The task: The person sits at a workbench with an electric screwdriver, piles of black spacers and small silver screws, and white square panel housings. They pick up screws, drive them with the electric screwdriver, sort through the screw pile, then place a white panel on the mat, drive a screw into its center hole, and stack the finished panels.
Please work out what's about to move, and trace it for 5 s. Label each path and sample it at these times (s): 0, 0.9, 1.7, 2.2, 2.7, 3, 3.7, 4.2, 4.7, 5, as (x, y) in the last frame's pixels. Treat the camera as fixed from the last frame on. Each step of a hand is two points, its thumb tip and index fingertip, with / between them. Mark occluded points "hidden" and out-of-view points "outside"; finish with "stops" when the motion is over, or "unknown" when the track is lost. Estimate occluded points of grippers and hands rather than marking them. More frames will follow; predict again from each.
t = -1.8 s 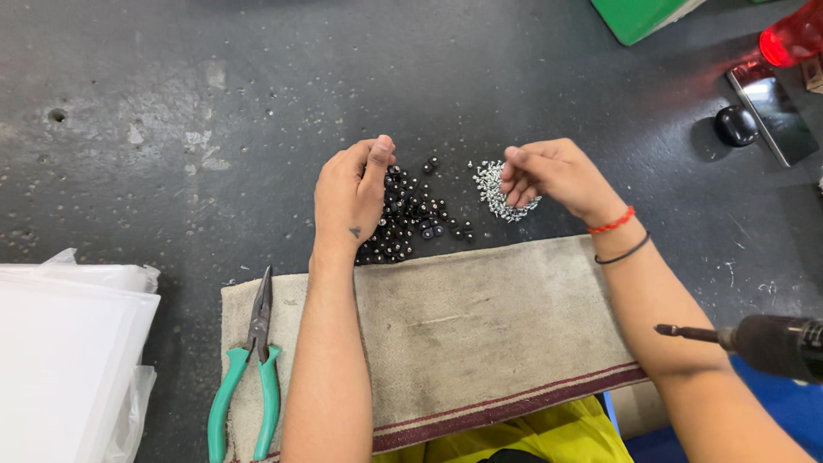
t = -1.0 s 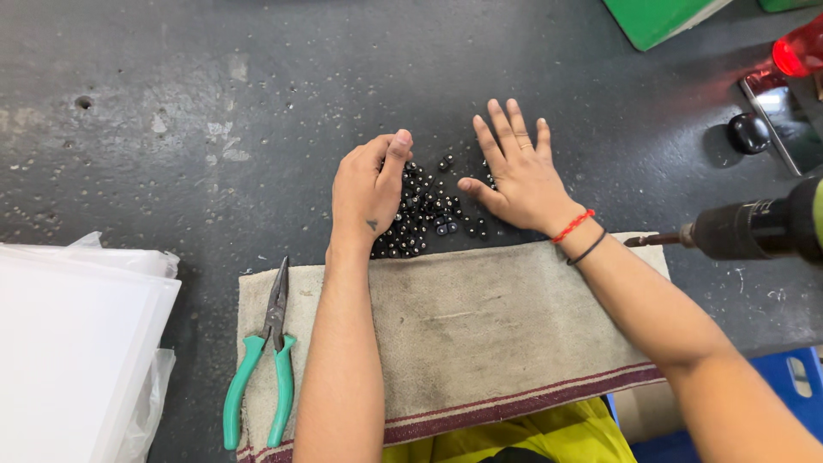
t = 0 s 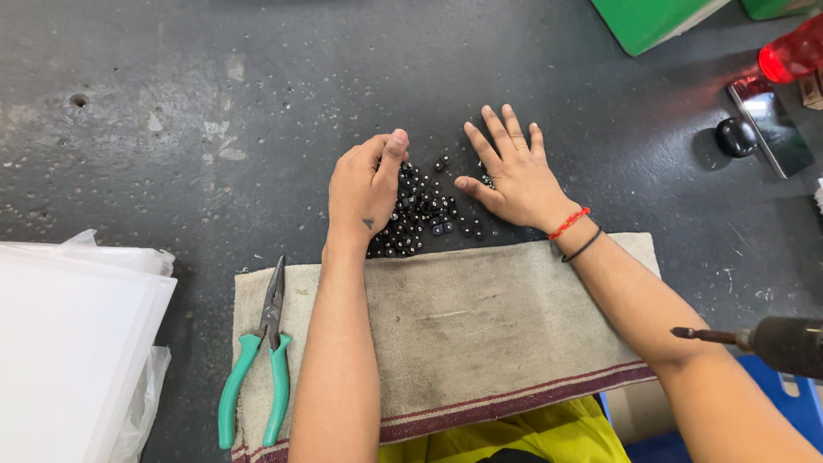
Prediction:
pile of small silver screws: (489, 180) (489, 178) (514, 190) (514, 190) (513, 183) (509, 180) (512, 184) (515, 187) (523, 191) (512, 187)
right hand: (446, 180)/(459, 114) (447, 185)/(460, 114) (568, 82)/(530, 78) (510, 243)/(529, 150) (470, 211)/(466, 163) (482, 187)/(481, 178) (485, 178)/(488, 167) (483, 203)/(483, 163) (511, 169)/(511, 159) (481, 212)/(477, 158)

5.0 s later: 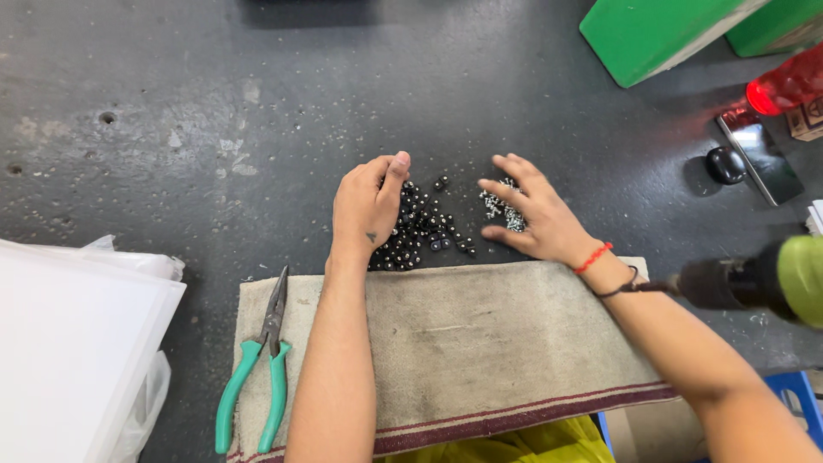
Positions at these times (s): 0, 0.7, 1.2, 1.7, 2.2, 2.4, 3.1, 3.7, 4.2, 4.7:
pile of small silver screws: (507, 206) (515, 209) (503, 206) (504, 211) (510, 214) (500, 217) (506, 220) (518, 218) (512, 211) (522, 213)
right hand: (478, 229)/(474, 178) (502, 200)/(499, 169) (509, 207)/(498, 192) (480, 233)/(465, 189) (503, 198)/(499, 188) (483, 224)/(475, 197) (488, 223)/(480, 197) (487, 213)/(484, 200) (482, 210)/(481, 191) (562, 160)/(548, 144)

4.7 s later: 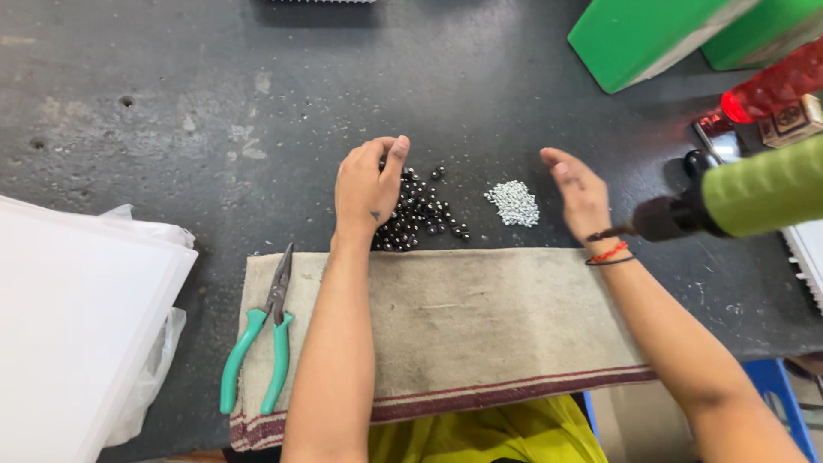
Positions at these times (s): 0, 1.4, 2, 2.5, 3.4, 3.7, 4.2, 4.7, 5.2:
green electric screwdriver: (746, 195) (746, 195) (746, 195) (746, 195) (788, 286) (726, 257) (701, 262) (691, 278) (691, 282)
white square panel housing: hidden outside (339, 23) (352, 132) (477, 352) (476, 337) stops
left hand: (407, 136)/(401, 144) (367, 7)/outside (368, 73)/(368, 67) (254, 42)/(264, 1) (521, 456)/(493, 358) (519, 434)/(491, 340) (485, 370)/(473, 326) (381, 246)/(366, 233) (377, 244)/(376, 239)
right hand: (550, 150)/(537, 137) (534, 226)/(545, 194) (529, 220)/(550, 182) (571, 198)/(576, 180) (737, 284)/(736, 228) (583, 289)/(603, 266) (563, 287)/(584, 266) (559, 296)/(585, 271) (576, 299)/(600, 271)

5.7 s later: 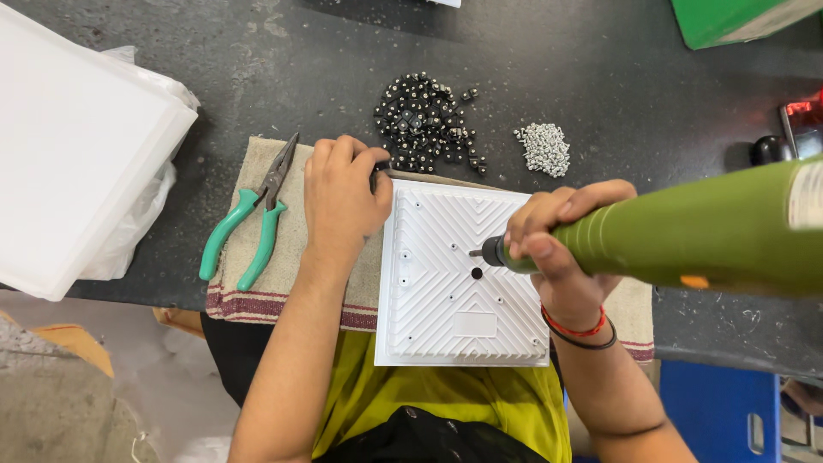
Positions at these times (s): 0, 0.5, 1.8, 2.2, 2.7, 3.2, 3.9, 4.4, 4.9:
green electric screwdriver: (682, 234) (750, 215) (742, 233) (739, 235) (724, 238) (710, 242) (712, 255) (706, 242) (708, 242)
small black plastic clip: (382, 166) (392, 163) (505, 278) (503, 276) (502, 274) (495, 266) stops
left hand: (381, 173)/(383, 152) (385, 161)/(384, 145) (470, 268)/(475, 255) (465, 277)/(478, 261) (467, 268)/(469, 260) stops
right hand: (537, 238)/(573, 215) (623, 297)/(621, 175) (605, 235)/(643, 206) (604, 238)/(639, 207) (576, 239)/(615, 212) (569, 234)/(614, 212) (600, 237)/(648, 213) (573, 232)/(622, 204) (563, 232)/(611, 211)

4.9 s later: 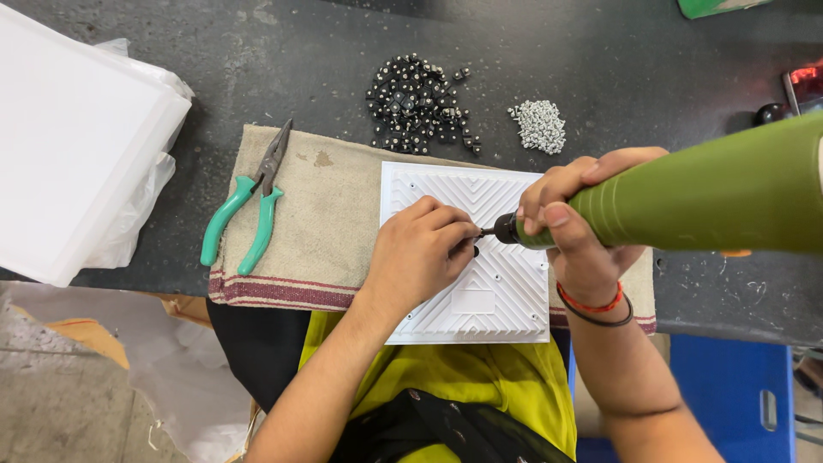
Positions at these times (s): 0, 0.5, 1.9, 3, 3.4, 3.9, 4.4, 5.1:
green electric screwdriver: (694, 197) (684, 197) outside (674, 147) stops
white square panel housing: (465, 255) (465, 255) (481, 237) (483, 216) (482, 217) (481, 221) (482, 230) (482, 230)
white square diffuser sheet: (71, 147) (71, 147) (71, 147) (4, 128) (29, 128) (17, 123) (72, 165) (464, 382)
left hand: (467, 247)/(471, 235) (443, 232)/(462, 210) (440, 290)/(461, 263) (132, 220)/(105, 181) (128, 202)/(107, 188) (155, 139)/(137, 149) (31, 360)/(41, 327) outside/(372, 443)
right hand: (554, 199)/(600, 175) (560, 200)/(609, 168) outside (574, 226)/(580, 207) (558, 245)/(568, 217) (559, 248)/(568, 224) (529, 282)/(529, 257) (533, 333)/(528, 296)

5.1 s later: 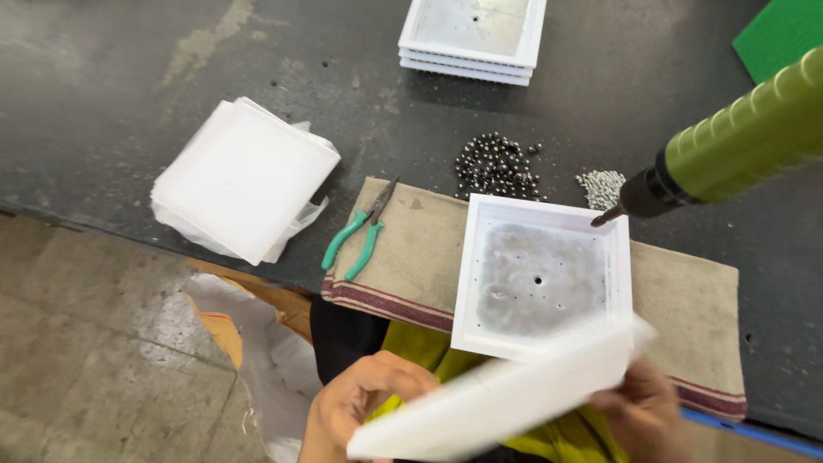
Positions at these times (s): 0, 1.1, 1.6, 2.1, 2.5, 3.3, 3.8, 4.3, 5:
white square diffuser sheet: (508, 392) (543, 270) (540, 276) (547, 273) (543, 277) stops
left hand: (385, 453)/(422, 416) (485, 307)/(458, 260) (505, 254)/(465, 200) (502, 358)/(455, 284) (544, 294)/(514, 215) (489, 356)/(453, 270) (483, 424)/(450, 330) (507, 441)/(512, 353) (441, 262)/(441, 232)
right hand: (595, 391)/(592, 352) (575, 295)/(594, 255) (564, 306)/(576, 266) (561, 307)/(577, 265) (527, 291)/(531, 238) (571, 370)/(625, 314) (556, 441)/(603, 372) (517, 429)/(535, 363) (650, 309)/(668, 284)

